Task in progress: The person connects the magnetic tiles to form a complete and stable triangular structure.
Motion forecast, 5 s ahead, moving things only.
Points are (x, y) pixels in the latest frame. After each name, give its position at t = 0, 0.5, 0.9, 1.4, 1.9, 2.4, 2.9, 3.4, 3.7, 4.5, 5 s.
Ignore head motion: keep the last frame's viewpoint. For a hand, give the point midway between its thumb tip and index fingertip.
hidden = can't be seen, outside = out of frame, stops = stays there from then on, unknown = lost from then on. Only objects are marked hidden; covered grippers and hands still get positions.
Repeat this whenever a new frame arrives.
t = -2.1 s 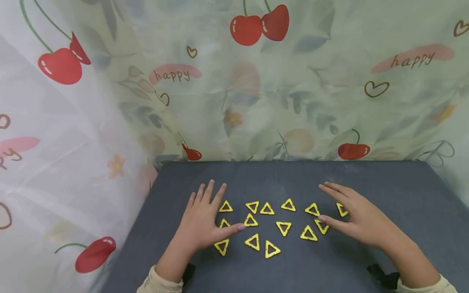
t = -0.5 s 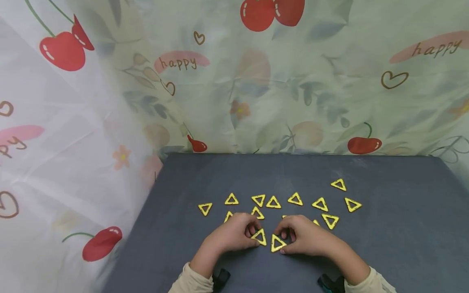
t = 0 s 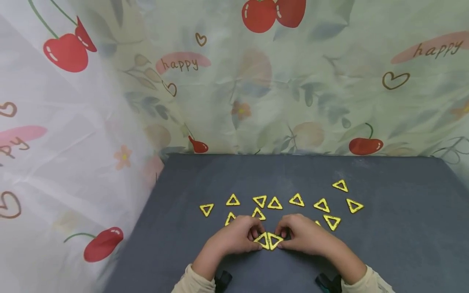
yellow and red triangular magnetic tile: (275, 240) (274, 241) (272, 240) (266, 238) (265, 236) (259, 231) (260, 232) (261, 233) (263, 234) stops
yellow and red triangular magnetic tile: (289, 221) (289, 221) (289, 221) (289, 221) (289, 221) (291, 224) (288, 232) (280, 241) (276, 242) (275, 243) (271, 242)
right hand: (274, 238) (272, 238) (270, 237) (267, 236) (280, 219) (289, 223) (288, 230) (280, 239) (278, 240) (276, 240) (269, 237)

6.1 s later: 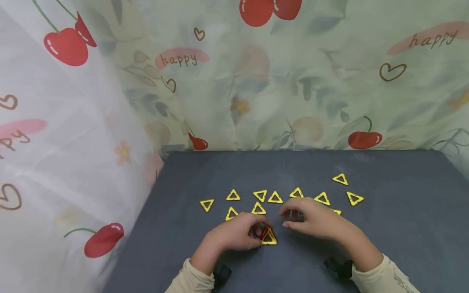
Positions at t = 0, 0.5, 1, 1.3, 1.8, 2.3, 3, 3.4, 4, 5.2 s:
yellow and red triangular magnetic tile: (317, 221) (316, 222) (315, 223) (312, 224) (292, 233) (279, 239) (279, 239) stops
right hand: (280, 219) (311, 220) (316, 223) (312, 224) (292, 233) (280, 239) (282, 237) (279, 236) (271, 233) (280, 218)

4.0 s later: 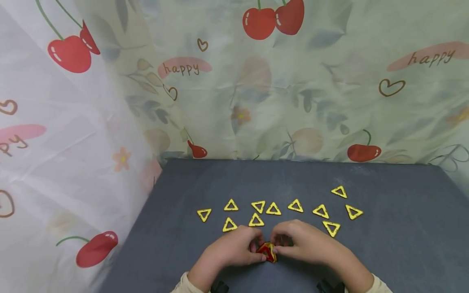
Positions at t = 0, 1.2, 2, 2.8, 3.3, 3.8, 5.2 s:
yellow and red triangular magnetic tile: (295, 206) (295, 206) (295, 207) (296, 209) (288, 211) (285, 213) (281, 210)
left hand: (263, 251) (263, 248) (278, 211) (271, 210) (272, 210) (272, 210) (260, 202)
right hand: (270, 245) (279, 229) (293, 206) (294, 208) (286, 210) (283, 211) (276, 208)

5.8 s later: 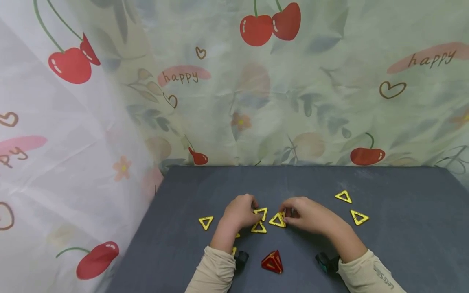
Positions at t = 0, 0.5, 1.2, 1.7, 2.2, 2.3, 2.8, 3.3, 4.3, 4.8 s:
yellow and red triangular magnetic tile: (261, 213) (269, 214) (271, 213) (273, 214) (276, 216) (277, 217) (275, 217) (282, 220) (280, 225) (280, 225)
yellow and red triangular magnetic tile: (259, 228) (259, 228) (259, 228) (259, 228) (259, 228) (259, 228) (259, 228) (260, 227) (270, 225) (270, 225)
left hand: (258, 210) (266, 209) (269, 208) (273, 211) (275, 213) (275, 213) (264, 214) (255, 224) (264, 224) (264, 223)

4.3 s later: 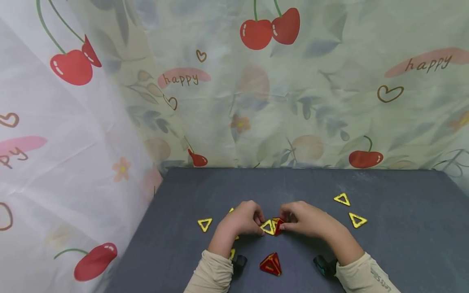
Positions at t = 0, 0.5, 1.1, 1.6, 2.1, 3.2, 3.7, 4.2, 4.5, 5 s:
left hand: (263, 226) (263, 225) (271, 216) (272, 217) (269, 214) (225, 217) (226, 221) (229, 226) stops
right hand: (278, 223) (278, 223) (278, 223) (278, 222) (278, 223) (234, 245) (221, 268) (223, 269) (227, 266) (234, 260)

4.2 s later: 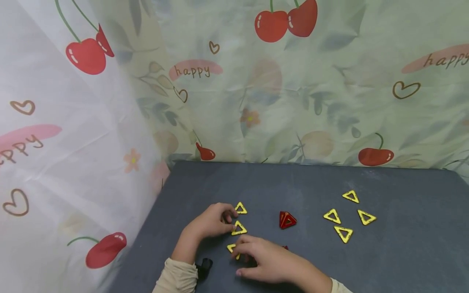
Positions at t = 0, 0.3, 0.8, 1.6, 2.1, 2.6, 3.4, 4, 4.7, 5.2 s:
yellow and red triangular magnetic tile: (238, 229) (238, 229) (239, 229) (241, 232) (246, 235) stops
yellow and red triangular magnetic tile: (233, 249) (235, 250) (243, 248) (255, 238) stops
yellow and red triangular magnetic tile: (212, 216) (212, 216) (212, 216) (212, 216) (212, 216) (212, 216) (213, 217) (214, 218) (231, 222) (240, 225)
left hand: (237, 220) (237, 222) (237, 223) (241, 229) (246, 232) (247, 233) (236, 219) (211, 218) (225, 220) (235, 223)
right hand: (233, 262) (236, 259) (243, 253) (258, 238) (261, 237) (261, 238) (256, 233) stops

